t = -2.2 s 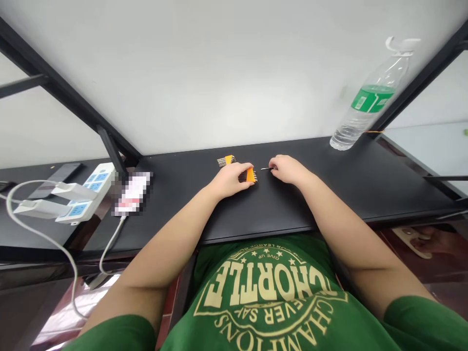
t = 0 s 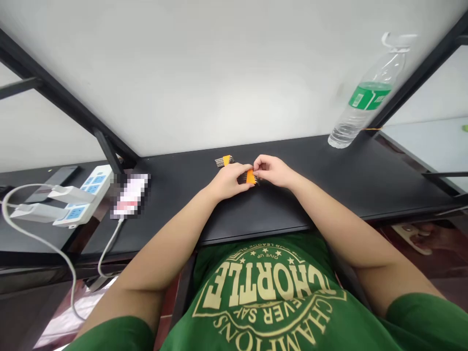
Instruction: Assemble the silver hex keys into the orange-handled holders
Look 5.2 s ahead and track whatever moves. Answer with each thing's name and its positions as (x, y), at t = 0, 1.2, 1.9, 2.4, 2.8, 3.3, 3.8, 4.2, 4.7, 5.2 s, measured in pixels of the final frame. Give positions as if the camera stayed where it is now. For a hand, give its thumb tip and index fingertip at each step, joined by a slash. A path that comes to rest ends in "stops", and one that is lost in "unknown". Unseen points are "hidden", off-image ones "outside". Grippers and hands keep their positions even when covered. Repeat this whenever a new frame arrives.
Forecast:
orange hex key holder: (250, 177) (247, 175) (247, 174) (248, 176) (246, 178) (250, 175) (248, 174) (249, 172) (248, 170) (245, 168)
smallest silver hex key: hidden (264, 172) (255, 168) (253, 168) (251, 168) (253, 166) hidden hidden hidden hidden
left hand: (251, 184)/(254, 171) (248, 181)/(251, 166) (248, 182)/(251, 166) (248, 183)/(252, 169) (247, 184)/(251, 170) (250, 183)/(253, 166) (250, 181)/(250, 166) (250, 179)/(250, 164) (252, 178)/(250, 161) (251, 176)/(246, 162)
right hand: (253, 174)/(256, 171) (269, 178)/(269, 176) (263, 170)/(260, 174) unknown

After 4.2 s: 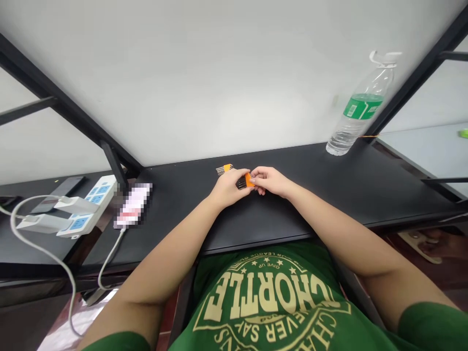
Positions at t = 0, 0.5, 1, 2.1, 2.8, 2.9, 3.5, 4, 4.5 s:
orange hex key holder: (249, 180) (249, 178) (246, 177) (243, 180) (239, 179) (239, 179) (240, 179) (240, 178) (249, 179)
largest silver hex key: hidden hidden hidden (255, 176) (262, 180) (262, 180) (259, 183) (259, 182) (259, 190)
left hand: (251, 187)/(250, 173) (253, 186)/(251, 169) (252, 184)/(247, 170) (248, 187)/(244, 179) (244, 185)/(240, 179) (245, 186)/(240, 179) (245, 186)/(240, 178) (244, 185)/(243, 175) (253, 188)/(250, 174)
right hand: (247, 182)/(251, 181) (249, 176)/(252, 177) (253, 182)/(251, 176) (265, 172)/(264, 178) (271, 174)/(270, 174) (271, 174)/(269, 173) (269, 176)/(268, 178) (267, 176)/(265, 174) (250, 177)/(249, 178)

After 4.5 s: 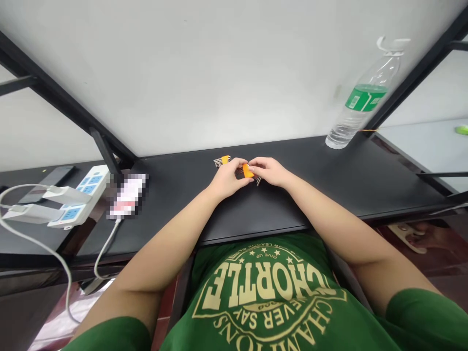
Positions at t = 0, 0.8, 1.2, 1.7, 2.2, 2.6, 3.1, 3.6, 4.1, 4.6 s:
left hand: (252, 180)/(248, 165) (253, 180)/(250, 167) (255, 177)/(252, 168) (254, 177)/(250, 175) (250, 176)/(241, 175) stops
right hand: (249, 169)/(248, 170) (249, 167)/(255, 175) (249, 164)/(256, 171) (250, 161)/(259, 169) (256, 157)/(263, 163) (261, 159)/(267, 166) (261, 163)/(267, 170) (266, 162)/(260, 165) (266, 178)/(260, 175) (266, 175)/(264, 177)

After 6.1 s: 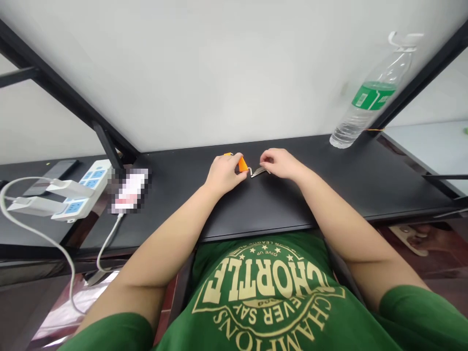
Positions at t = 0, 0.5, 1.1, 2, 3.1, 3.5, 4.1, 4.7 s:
medium silver hex key: hidden (258, 171) (258, 171) hidden (260, 173) (250, 165) (251, 164) (251, 170)
left hand: (246, 171)/(244, 164) (241, 170)/(242, 157) (242, 171)/(242, 163) (246, 175)/(245, 164) (238, 170)/(242, 153) (237, 169)/(242, 155) (240, 171)/(244, 157) (245, 173)/(249, 162)
right hand: (261, 164)/(261, 166) (270, 177)/(270, 176) (263, 168)/(263, 168) (243, 171)/(252, 171) (270, 177)/(270, 178) (261, 171)/(261, 170) (251, 159)/(262, 162) (242, 163)/(253, 166)

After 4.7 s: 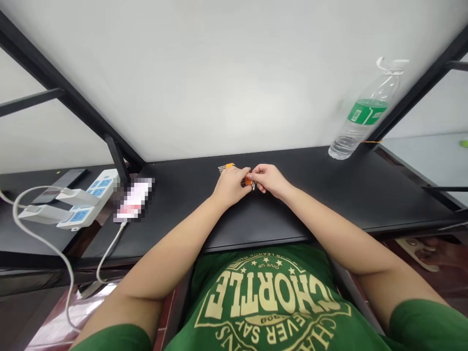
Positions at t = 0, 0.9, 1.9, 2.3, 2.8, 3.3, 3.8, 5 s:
orange hex key holder: (248, 181) (240, 175) (246, 178) (245, 176) (241, 175) (242, 175) (244, 175) (250, 182)
small silver hex key: (260, 178) (261, 176) (254, 176) (250, 176) hidden hidden hidden hidden
right hand: (243, 173)/(254, 176) (270, 183)/(270, 184) (251, 173)/(257, 174) (247, 172)/(255, 177) (267, 177)/(266, 180) (265, 186)/(265, 187) (262, 177)/(259, 179) (249, 178)/(257, 177)

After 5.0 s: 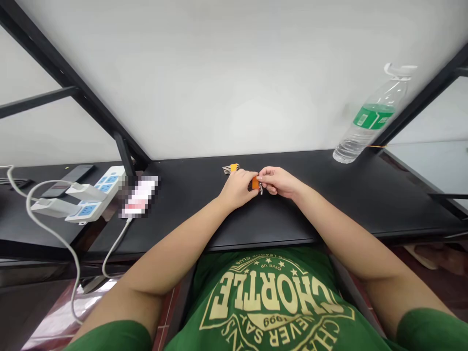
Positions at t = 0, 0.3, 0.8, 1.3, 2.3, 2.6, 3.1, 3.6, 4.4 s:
right hand: (255, 180)/(262, 179) (258, 180)/(262, 179) (258, 180)/(265, 182) (272, 180)/(271, 181) (267, 185)/(266, 183) (268, 183)/(265, 183) (265, 183)/(265, 182) (266, 182)/(266, 181) (254, 179)/(259, 179)

